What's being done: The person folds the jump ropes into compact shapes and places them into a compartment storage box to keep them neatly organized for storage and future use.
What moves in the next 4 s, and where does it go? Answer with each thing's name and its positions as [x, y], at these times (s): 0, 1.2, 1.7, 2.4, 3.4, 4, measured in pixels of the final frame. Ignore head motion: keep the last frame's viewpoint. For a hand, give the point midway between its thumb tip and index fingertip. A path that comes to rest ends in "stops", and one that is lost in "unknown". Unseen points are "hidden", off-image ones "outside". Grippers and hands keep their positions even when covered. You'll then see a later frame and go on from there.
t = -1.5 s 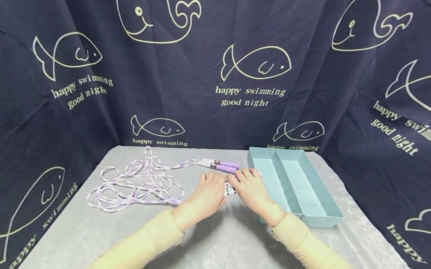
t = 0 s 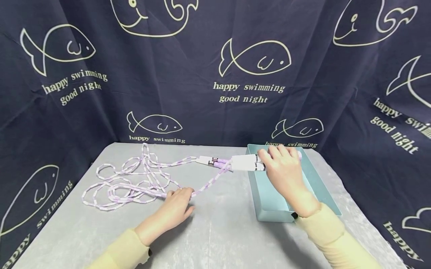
purple and white jump rope: [255, 163] [238, 172] [232, 175] [227, 187] [238, 176] [247, 161]
left hand: [197, 201] [213, 179] [226, 161] [229, 154] [207, 168] [202, 182]
right hand: [274, 154] [255, 161] [245, 166] [235, 175] [251, 164] [263, 153]

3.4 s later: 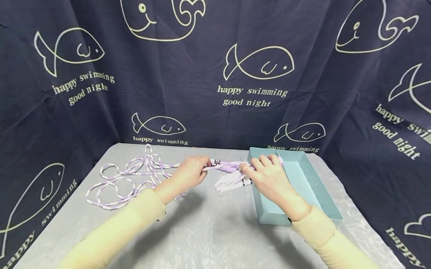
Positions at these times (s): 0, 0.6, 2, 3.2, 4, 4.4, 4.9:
purple and white jump rope: [241, 178] [250, 163] [234, 180] [232, 194] [250, 171] [253, 158] [250, 154]
left hand: [211, 169] [205, 183] [226, 154] [218, 148] [210, 163] [214, 174] [219, 192]
right hand: [254, 166] [266, 155] [248, 170] [241, 177] [263, 162] [266, 154] [268, 149]

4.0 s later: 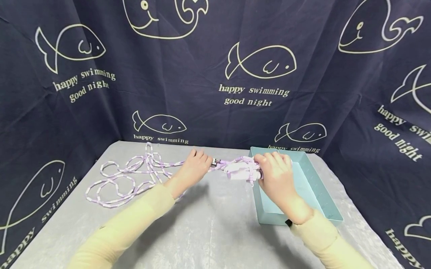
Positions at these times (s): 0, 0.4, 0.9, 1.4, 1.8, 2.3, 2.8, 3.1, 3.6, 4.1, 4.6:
purple and white jump rope: [251, 170] [254, 158] [251, 153] [248, 160] [242, 170] [233, 188] [232, 199] [236, 198] [242, 199] [245, 192] [249, 177]
left hand: [211, 163] [215, 173] [220, 191] [225, 192] [231, 172] [231, 146] [222, 138] [217, 141] [211, 145] [208, 153] [210, 168]
right hand: [265, 161] [268, 154] [270, 149] [266, 152] [258, 161] [245, 174] [243, 180] [246, 180] [251, 179] [253, 177] [255, 167]

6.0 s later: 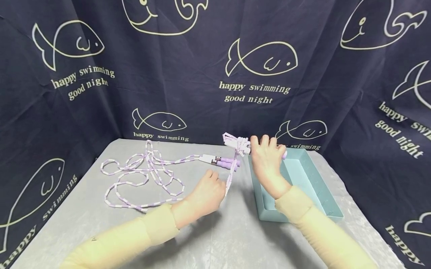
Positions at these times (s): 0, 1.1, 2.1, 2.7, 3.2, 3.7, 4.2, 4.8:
purple and white jump rope: [244, 146] [229, 174] [229, 199] [233, 200] [236, 201] [240, 182] [245, 156] [243, 149]
left hand: [222, 194] [221, 152] [216, 147] [210, 146] [206, 154] [216, 170] [223, 184] [224, 186]
right hand: [263, 144] [242, 167] [239, 181] [241, 183] [245, 181] [247, 170] [257, 156] [261, 149]

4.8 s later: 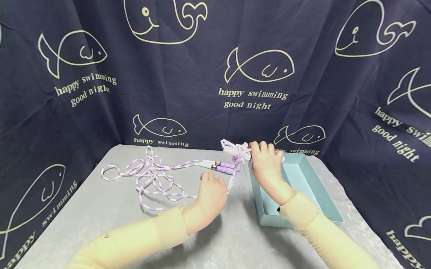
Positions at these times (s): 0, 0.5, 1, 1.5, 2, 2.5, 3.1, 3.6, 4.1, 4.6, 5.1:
purple and white jump rope: [242, 153] [237, 162] [232, 184] [229, 192] [234, 195] [237, 194] [244, 191] [248, 175] [252, 155] [249, 154] [244, 160]
left hand: [223, 190] [227, 172] [228, 162] [227, 157] [218, 149] [213, 150] [207, 159] [211, 169] [216, 178] [222, 183] [226, 174]
right hand: [260, 153] [255, 158] [242, 173] [242, 179] [245, 180] [247, 180] [248, 178] [257, 166] [266, 154] [267, 156] [263, 158]

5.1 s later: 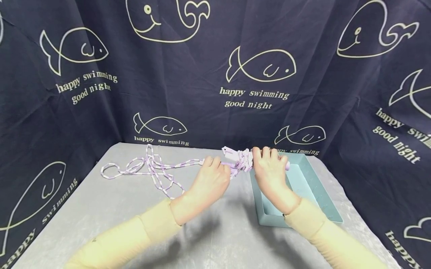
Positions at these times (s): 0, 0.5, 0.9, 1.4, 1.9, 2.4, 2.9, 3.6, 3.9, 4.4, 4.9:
purple and white jump rope: [244, 160] [237, 176] [232, 184] [230, 196] [234, 201] [244, 195] [256, 169] [260, 153] [256, 157] [245, 175] [226, 193]
left hand: [226, 173] [230, 165] [230, 156] [225, 148] [211, 147] [212, 156] [220, 173] [232, 184] [235, 184] [240, 175] [235, 161]
right hand: [264, 158] [252, 166] [247, 172] [242, 181] [240, 187] [246, 182] [261, 165] [273, 157] [275, 160] [257, 170] [241, 178]

